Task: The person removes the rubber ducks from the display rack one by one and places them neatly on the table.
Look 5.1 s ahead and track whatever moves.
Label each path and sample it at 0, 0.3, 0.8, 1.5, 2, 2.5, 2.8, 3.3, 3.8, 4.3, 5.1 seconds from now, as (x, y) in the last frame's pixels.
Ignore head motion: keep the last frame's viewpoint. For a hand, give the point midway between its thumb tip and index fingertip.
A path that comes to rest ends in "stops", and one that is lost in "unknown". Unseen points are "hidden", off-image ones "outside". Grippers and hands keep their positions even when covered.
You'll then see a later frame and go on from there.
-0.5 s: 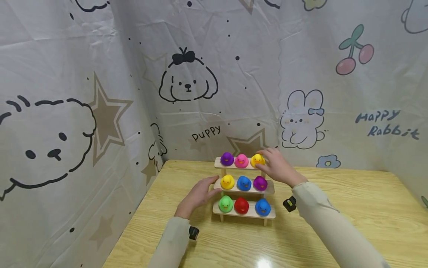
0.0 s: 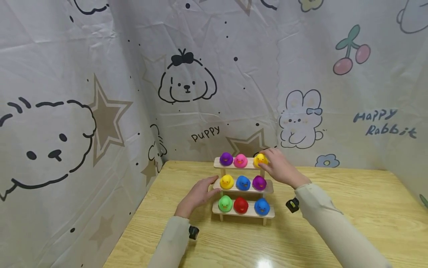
yellow rubber duck: (260, 160) (268, 161) (284, 166) (299, 182) (302, 190) (300, 195) (299, 195) (295, 194) stops
right hand: (257, 159) (264, 160) (280, 165) (295, 180) (298, 189) (296, 193) (295, 193) (292, 193) (292, 193) (292, 190) (278, 186)

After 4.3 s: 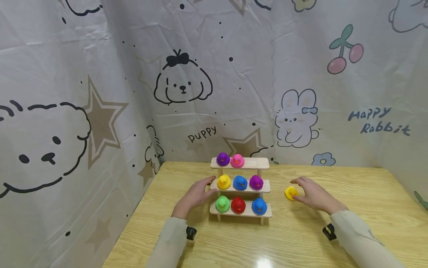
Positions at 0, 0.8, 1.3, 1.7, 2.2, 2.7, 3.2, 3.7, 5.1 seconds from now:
magenta-purple rubber duck: (256, 182) (256, 182) (256, 182) (256, 182) (256, 183) (257, 182) (263, 182) (275, 182) (307, 188)
right hand: (289, 189) (275, 185) (265, 182) (258, 183) (253, 183) (254, 183) (260, 183) (271, 183) (302, 189)

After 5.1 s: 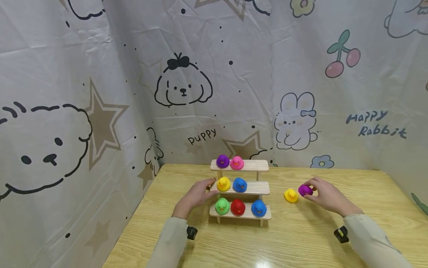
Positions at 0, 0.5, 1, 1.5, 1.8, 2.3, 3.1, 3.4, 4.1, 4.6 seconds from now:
right hand: (301, 191) (304, 194) (305, 196) (305, 196) (305, 197) (305, 197) (302, 199) (298, 200) (289, 203) (280, 205)

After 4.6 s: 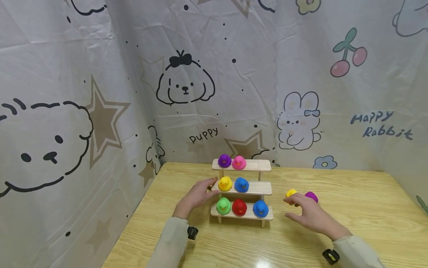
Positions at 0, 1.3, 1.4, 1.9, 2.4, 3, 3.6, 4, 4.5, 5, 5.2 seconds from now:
blue rubber duck: (261, 208) (261, 208) (260, 209) (260, 209) (268, 209) (283, 207) (301, 199) (309, 196) (318, 194) (326, 193) (328, 194)
right hand: (282, 206) (259, 208) (257, 208) (256, 208) (263, 208) (278, 205) (296, 197) (305, 194) (313, 191) (322, 191) (324, 192)

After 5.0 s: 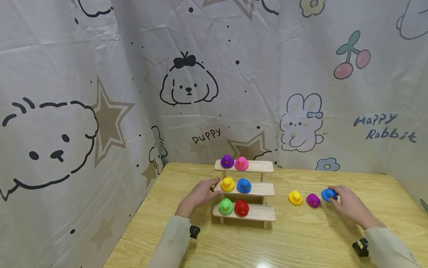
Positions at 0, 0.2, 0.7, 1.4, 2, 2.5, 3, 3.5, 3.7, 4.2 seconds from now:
right hand: (325, 193) (327, 194) (329, 197) (328, 199) (325, 197) (313, 192) (296, 187) (281, 181) (276, 179) (263, 174)

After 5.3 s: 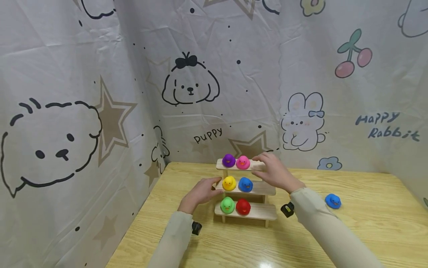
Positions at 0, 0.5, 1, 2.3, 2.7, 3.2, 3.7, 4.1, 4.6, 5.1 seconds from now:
pink rubber duck: (243, 162) (243, 162) (243, 163) (252, 164) (263, 165) (280, 166) (290, 173) (295, 180) (299, 192) (300, 201)
right hand: (251, 166) (246, 164) (242, 162) (250, 164) (260, 165) (276, 166) (285, 172) (291, 179) (295, 191) (296, 201)

